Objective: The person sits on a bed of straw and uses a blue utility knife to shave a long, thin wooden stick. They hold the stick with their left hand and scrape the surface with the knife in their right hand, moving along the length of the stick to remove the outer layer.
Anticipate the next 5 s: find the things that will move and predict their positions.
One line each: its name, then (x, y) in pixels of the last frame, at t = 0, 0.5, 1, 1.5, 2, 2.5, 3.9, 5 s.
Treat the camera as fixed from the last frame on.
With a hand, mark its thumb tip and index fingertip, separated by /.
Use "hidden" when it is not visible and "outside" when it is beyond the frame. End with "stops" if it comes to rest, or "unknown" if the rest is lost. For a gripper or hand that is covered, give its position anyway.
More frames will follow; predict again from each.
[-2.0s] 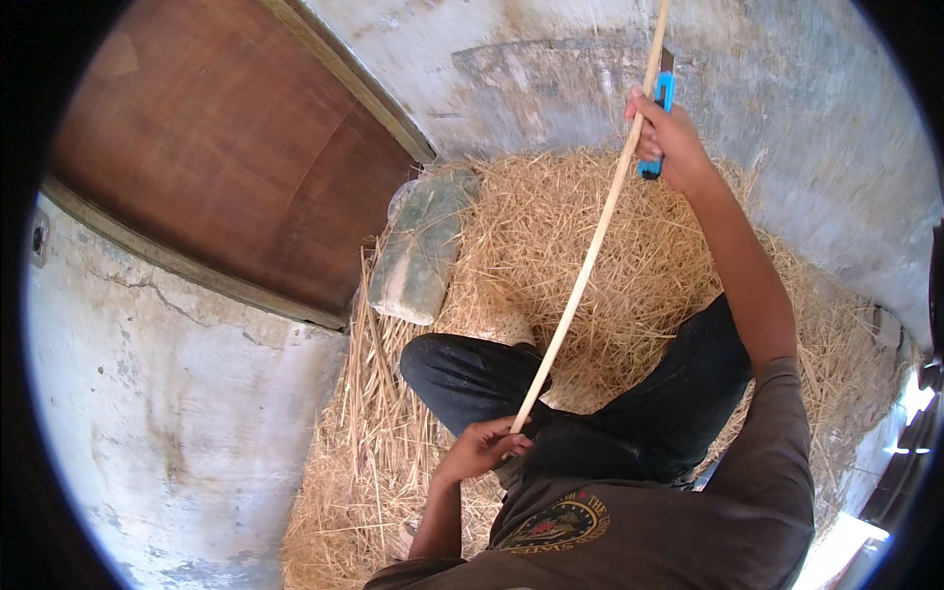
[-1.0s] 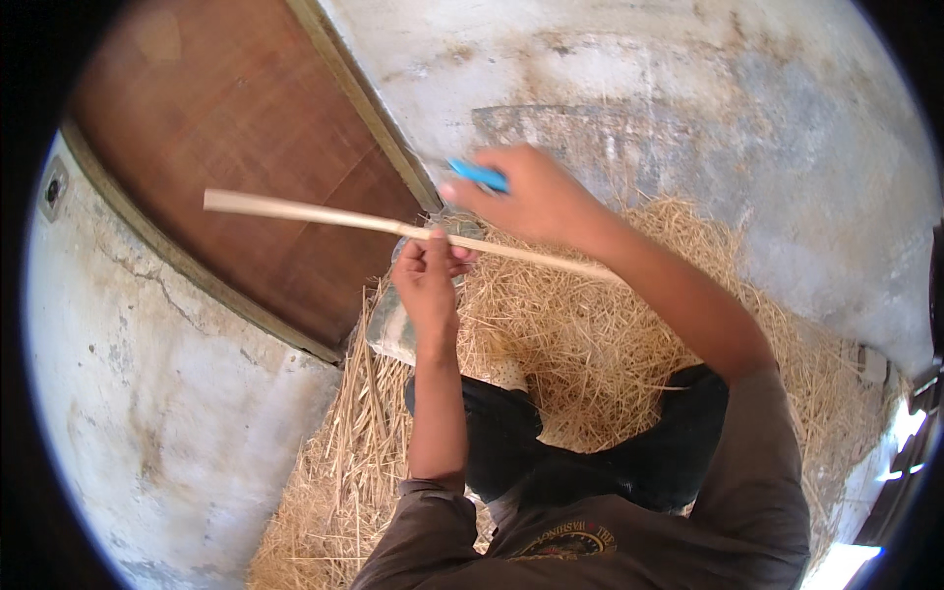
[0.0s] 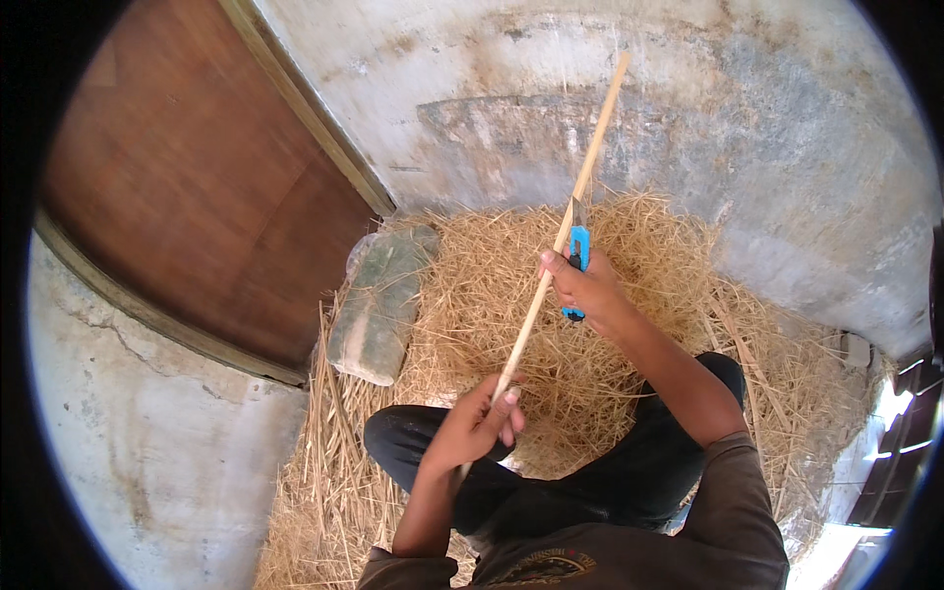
long thin wooden stick: (537, 301) (520, 324) (534, 326) (535, 347) (514, 371) (532, 373) (505, 367) (535, 386)
blue utility knife: (578, 257) (555, 330) (556, 350) (568, 306) (554, 331) (576, 295) (540, 355) (581, 298)
left hand: (511, 389)/(515, 383) (509, 394)/(525, 414) (525, 403)/(537, 423) (520, 436)/(526, 452) (504, 448)/(502, 429) (515, 456)/(514, 443) (500, 453)/(513, 438) (519, 486)/(519, 472)
right hand: (544, 256)/(544, 277) (527, 350)/(575, 331) (537, 360)/(581, 336) (541, 323)/(583, 315) (529, 353)/(569, 337) (540, 329)/(580, 323) (519, 377)/(561, 352) (548, 334)/(586, 322)

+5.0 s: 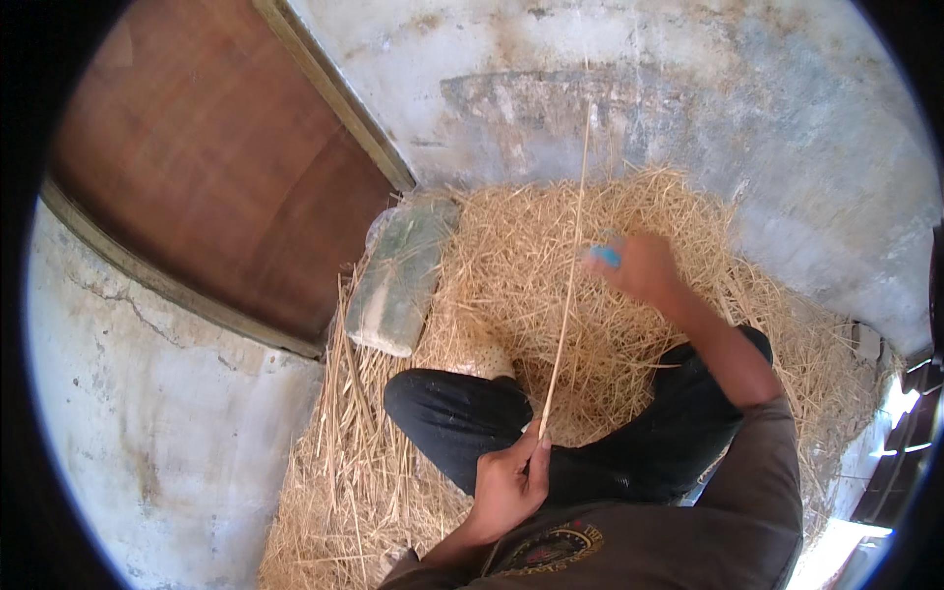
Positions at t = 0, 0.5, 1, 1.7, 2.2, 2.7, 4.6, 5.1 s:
long thin wooden stick: (562, 339) (603, 362) (564, 337) (564, 312) (620, 347) (546, 319) (653, 337) (550, 287)
blue utility knife: (606, 257) (673, 175) (592, 318) (600, 292) (690, 164) (685, 200) hidden (575, 326)
left hand: (545, 441)/(544, 427) (557, 481)/(559, 464) (544, 419)/(560, 406) (557, 415)/(558, 392) (566, 481)/(576, 459) (523, 406)/(544, 418) (573, 464)/(566, 486) (532, 367)/(543, 391)
right hand: (574, 290)/(611, 282) (655, 163)/(680, 191) (580, 324)/(615, 317) (580, 323)/(616, 286) (663, 154)/(690, 185) (659, 193)/(687, 227) (720, 121)/(734, 156) (566, 334)/(604, 314)

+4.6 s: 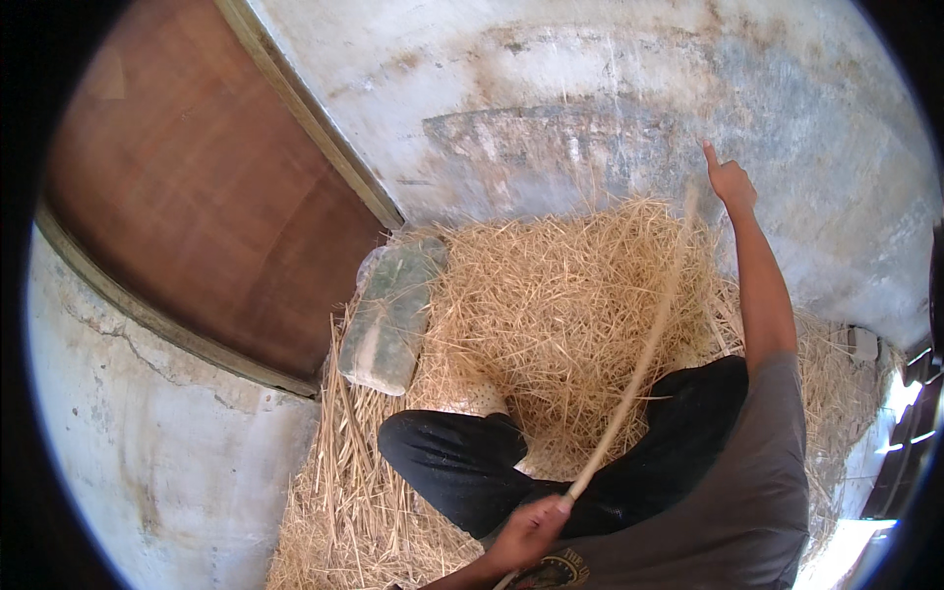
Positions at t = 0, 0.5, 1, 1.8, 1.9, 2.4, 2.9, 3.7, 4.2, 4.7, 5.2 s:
long thin wooden stick: (637, 378) (532, 335) (535, 344) (597, 366) (603, 378) (582, 390) (529, 355) (533, 363) (573, 381) (647, 397) (542, 360)
blue utility knife: hidden (559, 371) (557, 357) (647, 216) (661, 204) (636, 261) (595, 338) (565, 331) (624, 227) (601, 295) (567, 379)
left hand: (561, 503)/(555, 523) (516, 414)/(529, 435) (521, 418)/(530, 444) (556, 481)/(556, 505) (555, 498)/(551, 522) (539, 508)/(546, 519) (523, 435)/(525, 412) (521, 439)/(537, 422) (547, 474)/(563, 460) (576, 509)/(595, 496) (529, 444)/(532, 419)
right hand: (701, 149)/(717, 182) (549, 380)/(588, 357) (540, 375)/(579, 341) (626, 220)/(657, 224) (639, 210)/(669, 217) (714, 201)/(727, 225) (571, 371)/(616, 345) (545, 362)/(588, 330) (598, 228)/(631, 249) (715, 193)/(722, 218) (554, 386)/(595, 365)

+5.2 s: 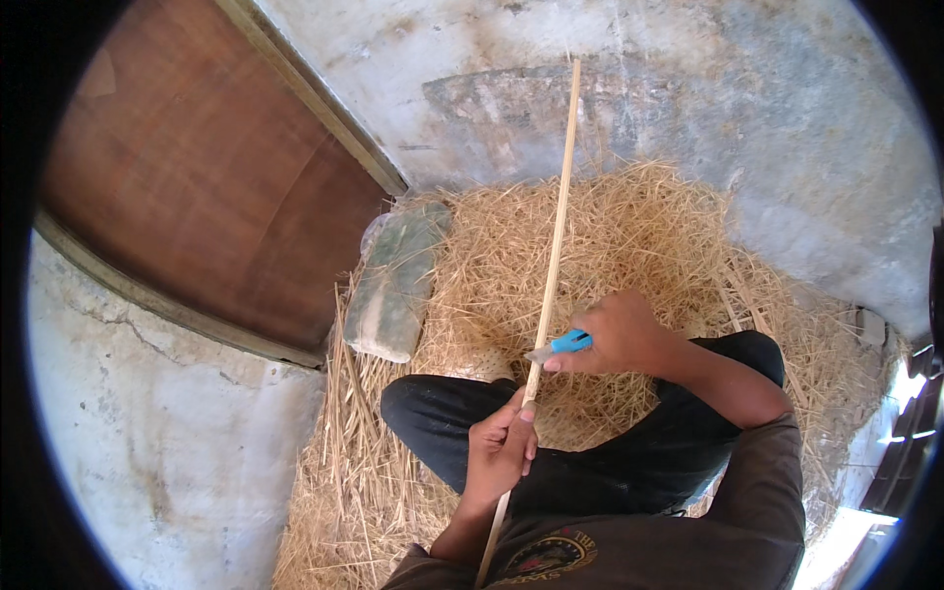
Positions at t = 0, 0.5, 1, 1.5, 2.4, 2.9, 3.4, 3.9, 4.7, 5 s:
long thin wooden stick: (544, 322) (556, 343) (583, 344) (523, 330) (530, 332) (534, 334) (538, 351) (611, 373) (537, 329) (537, 333)
blue utility knife: (571, 342) (595, 254) (641, 212) (552, 353) (550, 347) (554, 343) (579, 280) (684, 103) (557, 344) (566, 317)
left hand: (531, 411)/(535, 384) (542, 440)/(547, 411) (553, 450)/(555, 423) (522, 410)/(519, 384) (521, 415)/(523, 411) (522, 423)/(524, 415) (525, 441)/(528, 435) (555, 477)/(560, 462) (534, 421)/(531, 392) (534, 426)/(531, 398)
right hand: (557, 349)/(600, 328) (567, 273)/(611, 273) (616, 204)/(645, 231) (537, 383)/(582, 344) (532, 375)/(576, 347) (536, 371)/(577, 340) (557, 285)/(599, 280) (657, 90)/(690, 129) (542, 348)/(585, 326) (547, 328)/(591, 309)

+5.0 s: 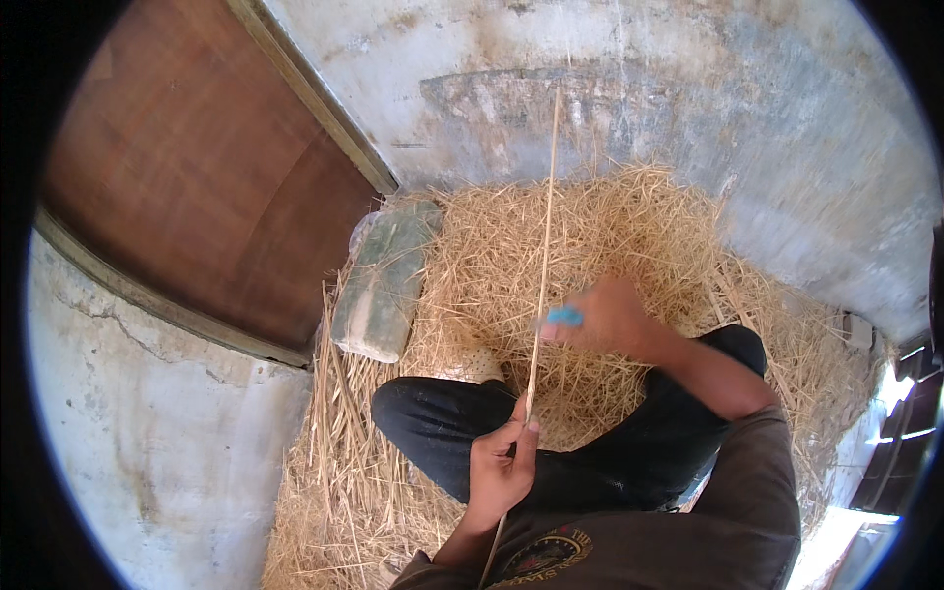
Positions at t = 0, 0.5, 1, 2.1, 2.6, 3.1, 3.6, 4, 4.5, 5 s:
long thin wooden stick: (538, 332) (591, 349) (539, 334) (534, 324) (538, 331) (524, 330) (527, 335) (536, 337) (574, 336) (543, 320)
blue utility knife: (565, 317) (640, 180) (633, 230) (551, 337) (585, 250) (543, 360) (557, 311) (559, 318) (639, 150) (605, 250)
left hand: (534, 426)/(531, 398) (554, 477)/(555, 453) (530, 418)/(534, 397) (522, 429)/(523, 417) (519, 438)/(521, 442) (512, 427)/(515, 418) (514, 430)/(520, 425) (521, 439)/(521, 413) (537, 474)/(541, 472) (529, 417)/(531, 392)
right hand: (548, 328)/(589, 309) (613, 176)/(648, 204) (602, 235)/(641, 253) (537, 330)/(579, 307) (545, 304)/(586, 293) (529, 367)/(571, 338) (541, 315)/(580, 296) (549, 309)/(590, 298) (619, 142)/(655, 167) (584, 258)/(625, 267)

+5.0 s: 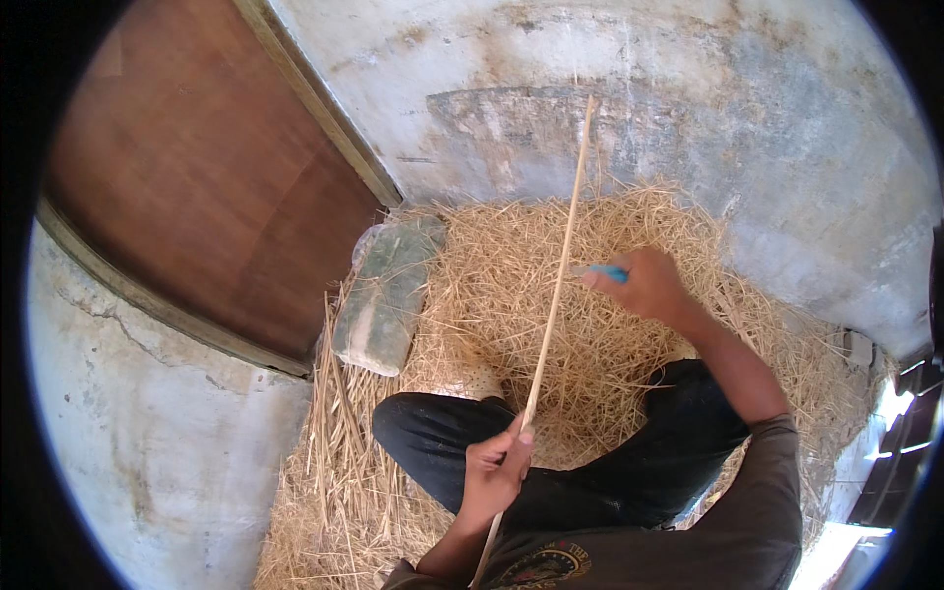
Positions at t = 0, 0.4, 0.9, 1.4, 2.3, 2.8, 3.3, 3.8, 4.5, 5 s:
long thin wooden stick: (546, 342) (537, 337) (543, 346) (571, 367) (529, 342) (535, 354) (531, 350) (525, 351) (537, 361) (601, 357)
blue utility knife: (609, 273) (577, 309) (562, 351) (603, 243) (575, 335) (563, 328) (559, 341) (565, 325) (572, 317) (673, 109)
left hand: (529, 437)/(532, 412) (530, 433)/(525, 405) (533, 447)/(533, 424) (546, 491)/(546, 464) (508, 436)/(521, 412) (512, 431)/(533, 413) (510, 421)/(536, 416) (506, 420)/(531, 416) (518, 431)/(543, 426) (556, 459)/(581, 456)
right hand: (588, 281)/(628, 290) (547, 350)/(591, 330) (544, 360)/(583, 340) (576, 254)/(624, 264) (556, 344)/(591, 335) (540, 364)/(584, 344) (536, 381)/(579, 354) (537, 366)/(575, 345) (555, 335)/(592, 308) (651, 99)/(684, 127)

